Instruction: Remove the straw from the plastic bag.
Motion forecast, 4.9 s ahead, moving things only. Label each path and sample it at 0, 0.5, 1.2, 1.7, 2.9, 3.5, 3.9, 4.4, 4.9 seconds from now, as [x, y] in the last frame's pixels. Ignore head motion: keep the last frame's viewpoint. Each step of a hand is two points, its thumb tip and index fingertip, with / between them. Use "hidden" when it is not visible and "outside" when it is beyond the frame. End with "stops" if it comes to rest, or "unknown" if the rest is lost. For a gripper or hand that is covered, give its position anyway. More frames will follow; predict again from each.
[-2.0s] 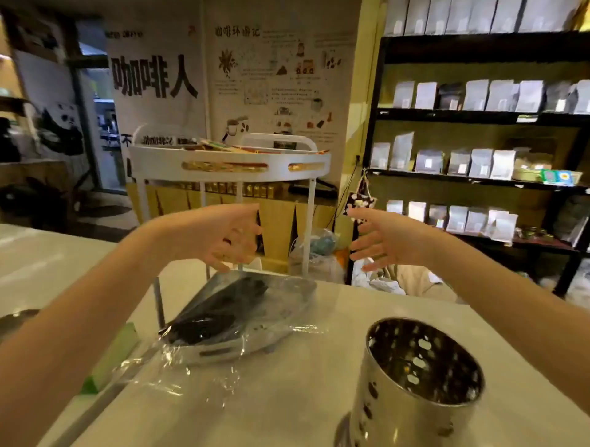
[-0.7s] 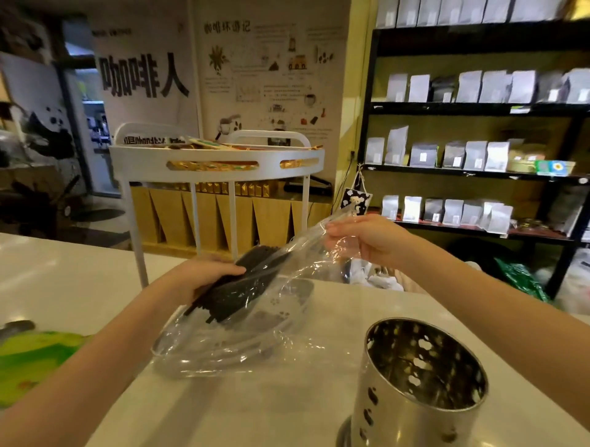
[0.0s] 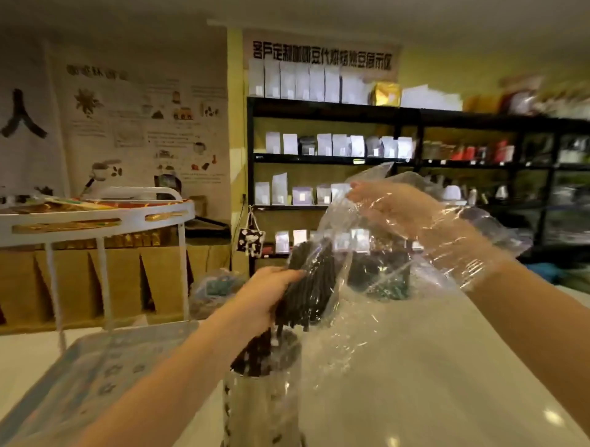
clear plastic bag: [373, 267] outside outside outside outside outside outside [458, 439] [461, 438]
bundle of black straws: [309, 286] [416, 412] [377, 433] [380, 434] [383, 441] [381, 440] [390, 438] [384, 431] [384, 431]
left hand: [307, 276]/[313, 278] [409, 393]/[378, 353] [372, 426]/[360, 400] outside/[381, 416] outside outside outside outside outside

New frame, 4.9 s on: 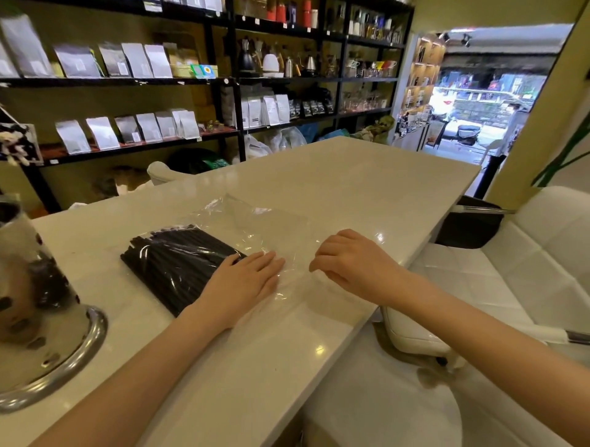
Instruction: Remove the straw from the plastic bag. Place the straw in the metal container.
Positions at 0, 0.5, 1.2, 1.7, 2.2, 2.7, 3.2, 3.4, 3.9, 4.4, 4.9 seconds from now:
clear plastic bag: [254, 247] [262, 263] [257, 294] [251, 285] [244, 232] [235, 218] [182, 147] [106, 116] outside outside outside
bundle of black straws: [183, 265] [183, 265] [195, 271] [199, 270] [189, 231] [167, 247] outside outside outside outside outside
left hand: [280, 268]/[276, 268] [277, 280]/[284, 257] [186, 286]/[173, 253] [178, 276]/[153, 258] [160, 232]/[167, 248] [158, 229]/[200, 242] [38, 101]/[50, 108] outside outside outside outside
right hand: [327, 275]/[314, 274] [352, 308]/[336, 304] [258, 241]/[253, 234] [256, 224]/[261, 225] [161, 110]/[167, 122] [116, 44]/[118, 66] outside outside outside outside outside

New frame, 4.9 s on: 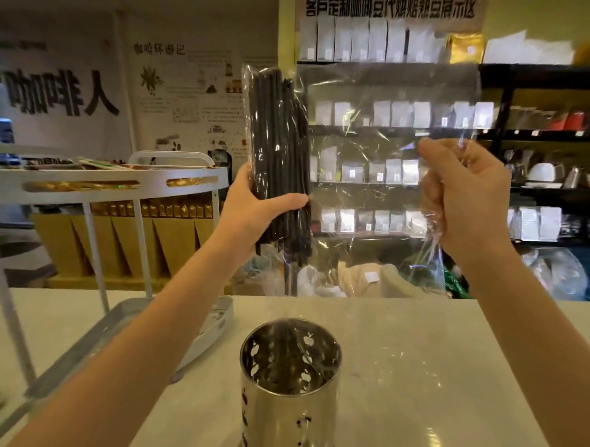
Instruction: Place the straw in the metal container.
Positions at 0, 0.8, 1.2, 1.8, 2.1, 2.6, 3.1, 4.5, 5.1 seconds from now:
clear plastic bag: [360, 194] [359, 202] [353, 207] [351, 217] [346, 231] [340, 215] [338, 196] [329, 153] [334, 147]
bundle of black straws: [280, 166] [286, 251] [291, 274] [289, 275] [294, 285] [293, 292] [293, 308] [285, 339] [285, 339]
left hand: [308, 199]/[279, 164] [307, 220]/[281, 177] [309, 239]/[282, 186] [307, 235]/[283, 181] [312, 260]/[284, 199] [303, 230]/[276, 171] [289, 266]/[284, 211] [273, 242]/[284, 226] [283, 205]/[302, 202]
right hand: [427, 137]/[427, 151] [434, 156]/[438, 166] [425, 173]/[430, 184] [418, 184]/[425, 194] [411, 202]/[418, 212] [418, 171]/[423, 183] [430, 145]/[431, 157] [349, 226]/[331, 214] [363, 194]/[349, 200]

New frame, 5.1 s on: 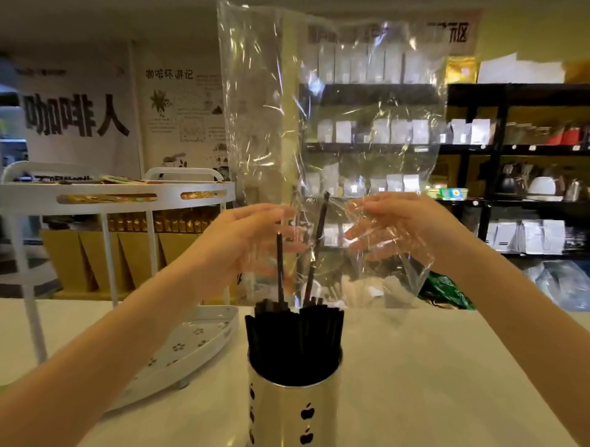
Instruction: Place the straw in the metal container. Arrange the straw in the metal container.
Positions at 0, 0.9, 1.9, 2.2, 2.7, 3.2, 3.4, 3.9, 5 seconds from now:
clear plastic bag: [332, 161] [404, 112] outside outside outside outside stops
left hand: [288, 213]/[304, 211] [326, 154]/[345, 154] outside/[400, 409] outside/[395, 415] outside [379, 403]/[403, 330] [294, 322]/[278, 252] [287, 336]/[297, 319] [324, 402]/[330, 319]
right hand: [360, 204]/[347, 209] [430, 163]/[424, 167] [535, 437]/[575, 440] outside/[558, 439] outside [343, 308]/[344, 271] [296, 321]/[326, 262] [285, 333]/[282, 318] [309, 362]/[318, 330]

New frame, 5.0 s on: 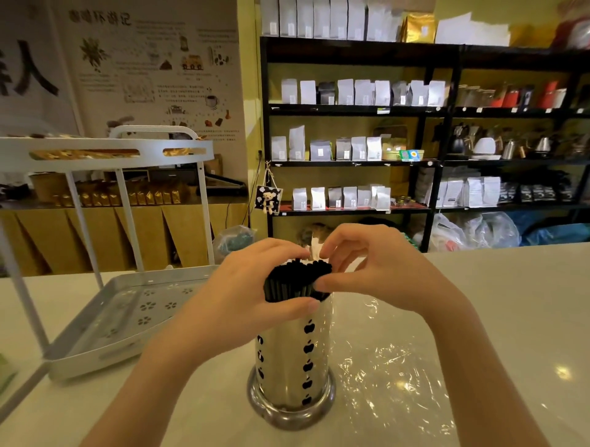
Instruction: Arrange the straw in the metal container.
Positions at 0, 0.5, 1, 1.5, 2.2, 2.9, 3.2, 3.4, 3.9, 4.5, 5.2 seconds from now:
bundle of black straws: [297, 281] [292, 283] [290, 293] stops
single black straw: hidden [321, 271] [350, 164] [251, 220] [288, 268] hidden hidden hidden hidden hidden hidden
single black straw: hidden hidden hidden hidden hidden [350, 153] [358, 168] [345, 197] [258, 227] [282, 269] hidden
left hand: [330, 307]/[327, 249] [324, 259]/[326, 236] [285, 230]/[299, 202] [209, 182]/[183, 135] [288, 246]/[297, 230] [338, 272]/[339, 220] [296, 230]/[283, 209] [287, 247]/[298, 230] [207, 184]/[189, 137] [285, 246]/[298, 228] [319, 260]/[322, 220]
right hand: [312, 285]/[317, 260] [320, 232]/[322, 219] [441, 85]/[439, 78] [327, 260]/[310, 265] [314, 283]/[309, 267] [373, 57]/[364, 40] [438, 98]/[434, 85] [426, 146]/[420, 139] [320, 264]/[313, 267] [321, 286]/[311, 276] [377, 85]/[376, 60]

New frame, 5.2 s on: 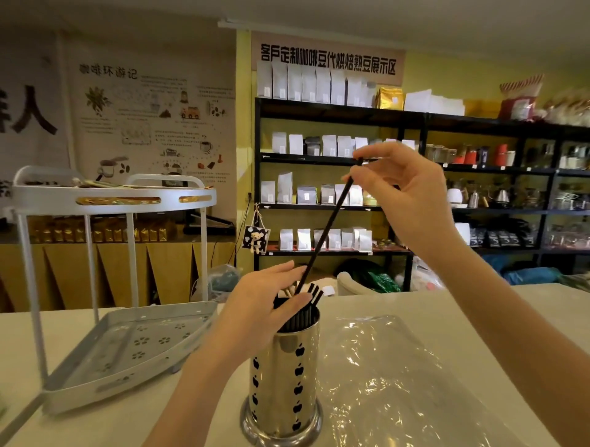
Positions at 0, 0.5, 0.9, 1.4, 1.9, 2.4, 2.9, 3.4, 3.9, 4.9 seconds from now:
single black straw: [327, 229] [269, 254] [274, 282] hidden hidden hidden hidden hidden hidden hidden
single black straw: hidden hidden hidden hidden hidden hidden hidden [293, 296] [292, 253] [288, 272]
left hand: [310, 290]/[313, 258] [213, 233]/[202, 217] [271, 258]/[273, 235] [294, 278]/[296, 279] [293, 280]/[297, 286] [288, 276]/[291, 285] [291, 278]/[295, 279] [283, 275]/[288, 277] [284, 270]/[288, 248] [290, 248]/[293, 227]
right hand: [351, 168]/[349, 153] [331, 271]/[328, 270] [329, 274]/[325, 270] [310, 286]/[310, 286] [312, 281]/[313, 281] [310, 287]/[304, 286] [299, 285]/[299, 288] [294, 283]/[289, 284] [325, 205]/[317, 197] [335, 276]/[322, 267]

